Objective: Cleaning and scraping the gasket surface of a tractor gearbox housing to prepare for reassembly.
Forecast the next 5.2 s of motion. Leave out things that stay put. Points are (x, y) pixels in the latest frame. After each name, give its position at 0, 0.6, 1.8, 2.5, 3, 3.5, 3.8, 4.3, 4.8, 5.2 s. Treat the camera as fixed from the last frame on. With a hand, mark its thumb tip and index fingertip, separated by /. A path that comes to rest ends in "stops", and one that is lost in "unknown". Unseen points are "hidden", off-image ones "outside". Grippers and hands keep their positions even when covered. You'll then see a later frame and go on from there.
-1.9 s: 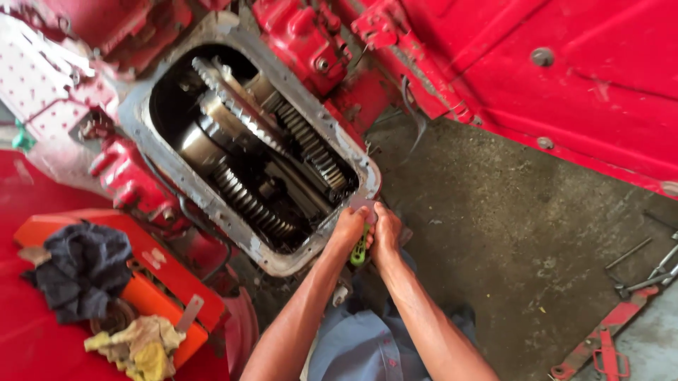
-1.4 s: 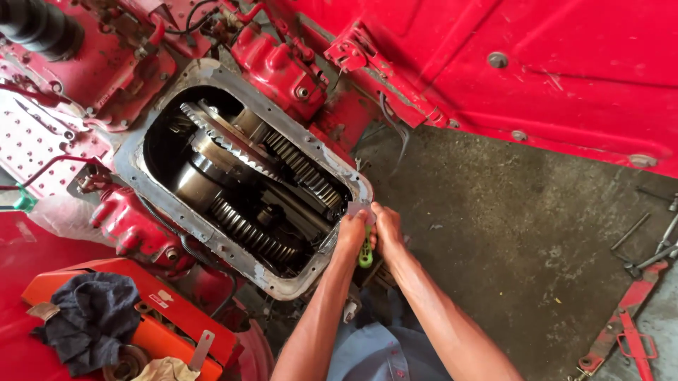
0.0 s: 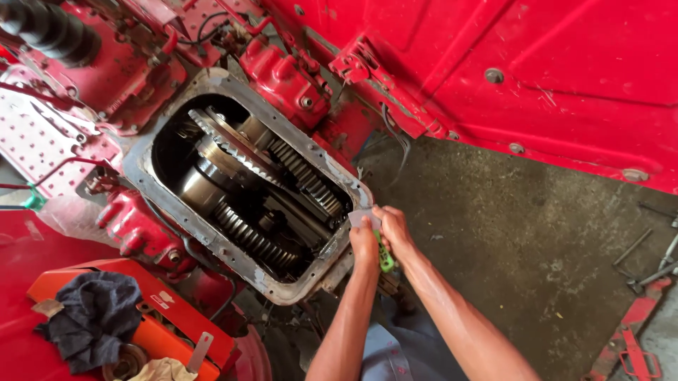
green-handled scraper: (375, 238) (386, 226) (390, 216) (386, 208) (388, 188) (405, 187) (410, 207) (395, 205) (395, 206) (392, 218)
left hand: (364, 215)/(375, 224) (369, 209)/(379, 211) (386, 205)/(398, 216) (384, 198)/(395, 206) (386, 179)/(393, 187) (386, 181)/(389, 182) (354, 193)/(360, 192) (393, 202)/(403, 205) (385, 201)/(403, 204) (382, 221)/(380, 224)
right hand: (377, 207)/(379, 220) (395, 225)/(398, 214) (395, 220)/(397, 202) (398, 213)/(390, 193) (395, 188)/(391, 177) (410, 182)/(407, 179) (412, 214)/(408, 191) (402, 227)/(403, 225) (399, 225)/(402, 226) (397, 224)/(392, 217)

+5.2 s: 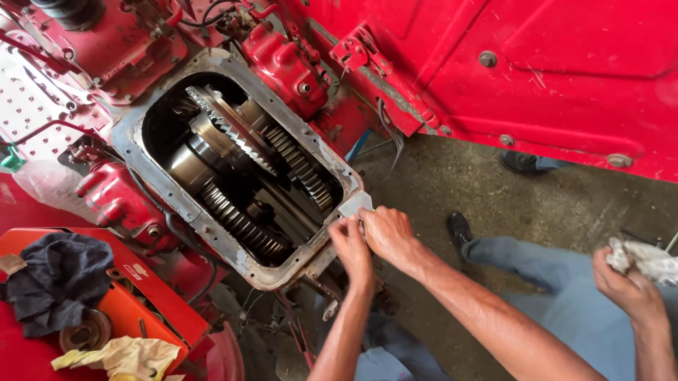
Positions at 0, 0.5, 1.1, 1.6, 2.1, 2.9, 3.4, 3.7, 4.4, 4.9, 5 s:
green-handled scraper: (361, 214) (364, 210) (363, 205) (365, 200) (364, 204) (365, 194) (366, 173) stops
left hand: (352, 216)/(351, 220) (358, 203)/(379, 200) (358, 198)/(383, 195) (363, 194)/(386, 189) (362, 198)/(384, 200) (363, 188)/(384, 189) (364, 166)/(383, 165) (362, 168)/(381, 170) (361, 166)/(379, 164) (361, 168)/(384, 161) (360, 165)/(382, 159)
right hand: (365, 219)/(362, 213) (368, 219)/(369, 218) (367, 214)/(367, 209) (371, 207)/(369, 200) (368, 208)/(367, 203) (371, 196)/(370, 194) (371, 175)/(370, 174) (369, 178)/(370, 176) (367, 176)/(371, 173) (370, 175)/(369, 169) (369, 173)/(368, 168)

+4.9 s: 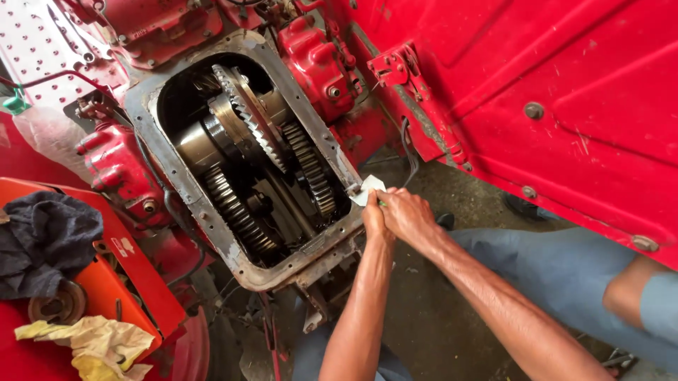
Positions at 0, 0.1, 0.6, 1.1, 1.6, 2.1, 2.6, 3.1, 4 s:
green-handled scraper: (376, 198) (374, 197) (378, 198) (373, 196) (383, 186) (379, 181) (399, 202) (415, 191) (379, 228)
left hand: (370, 190)/(395, 189) (369, 188)/(393, 186) (374, 189)/(394, 191) (370, 186)/(391, 190) (378, 179)/(394, 182) (373, 173)/(388, 179) (342, 194)/(329, 185) (363, 186)/(355, 188) (352, 216)/(356, 221)
right hand: (380, 206)/(379, 198) (379, 203)/(378, 196) (386, 210)/(382, 200) (381, 202)/(382, 200) (388, 196)/(386, 191) (385, 191)/(384, 186) (399, 209)/(399, 194) (420, 207)/(417, 187) (407, 231)/(394, 212)

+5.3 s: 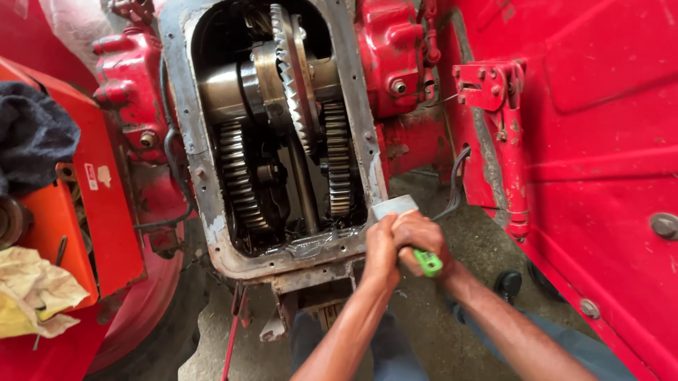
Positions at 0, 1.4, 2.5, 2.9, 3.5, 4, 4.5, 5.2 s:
green-handled scraper: (408, 232) (392, 241) (390, 231) (389, 251) (377, 234) (381, 226) (377, 229) (375, 223)
left hand: (392, 215)/(411, 216) (380, 228)/(397, 233) (378, 214)/(390, 222) (375, 225)/(391, 230) (375, 226)/(399, 234) (378, 219)/(385, 223) (374, 215)/(389, 223) (371, 221)/(404, 229)
right hand: (400, 249)/(401, 247) (384, 257)/(388, 257) (383, 250)/(386, 249) (386, 296)/(385, 261) (381, 255)/(383, 242) (382, 263)/(384, 249) (381, 256)/(380, 242) (375, 243)/(377, 224)

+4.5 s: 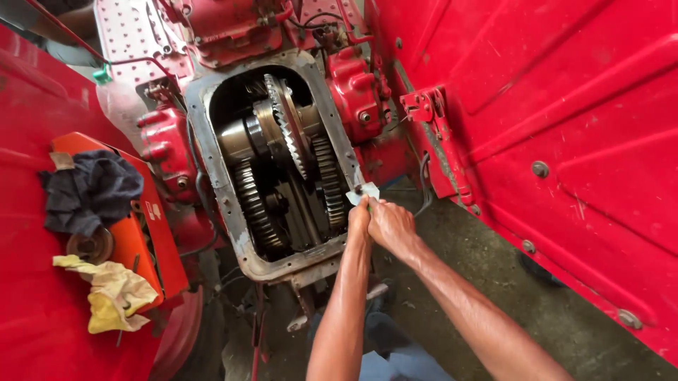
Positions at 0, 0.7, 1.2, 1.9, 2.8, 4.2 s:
green-handled scraper: (369, 200) (365, 190) (362, 177) (364, 177) (348, 180) (370, 180)
left hand: (366, 195)/(379, 201) (362, 191)/(389, 192) (362, 178)/(377, 183) (363, 174)/(382, 173) (348, 182)/(364, 184) (362, 178)/(376, 178)
right hand: (374, 212)/(371, 204) (368, 203)/(367, 190) (363, 189)/(364, 176) (365, 184)/(365, 176) (353, 191)/(370, 178) (371, 183)/(369, 166)

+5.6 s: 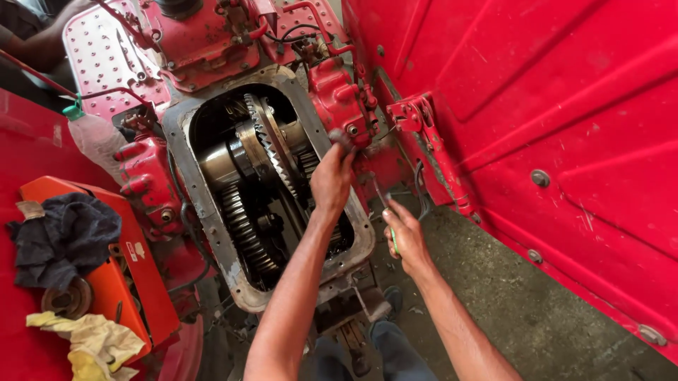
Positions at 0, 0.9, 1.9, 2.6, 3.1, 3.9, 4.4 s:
green-handled scraper: (387, 215) (368, 209) (368, 194) (368, 197) (368, 200) (390, 173) (363, 195)
left hand: (351, 155)/(346, 150) (357, 207)/(371, 217) (362, 188)/(374, 200) (360, 193)/(387, 186) (364, 188)/(382, 196) (363, 200)/(373, 201) (352, 183)/(359, 192)
right hand: (385, 215)/(386, 201) (371, 221)/(367, 217) (367, 201)/(365, 190) (367, 203)/(362, 191) (365, 201)/(366, 184) (391, 183)/(388, 164) (355, 196)/(357, 183)

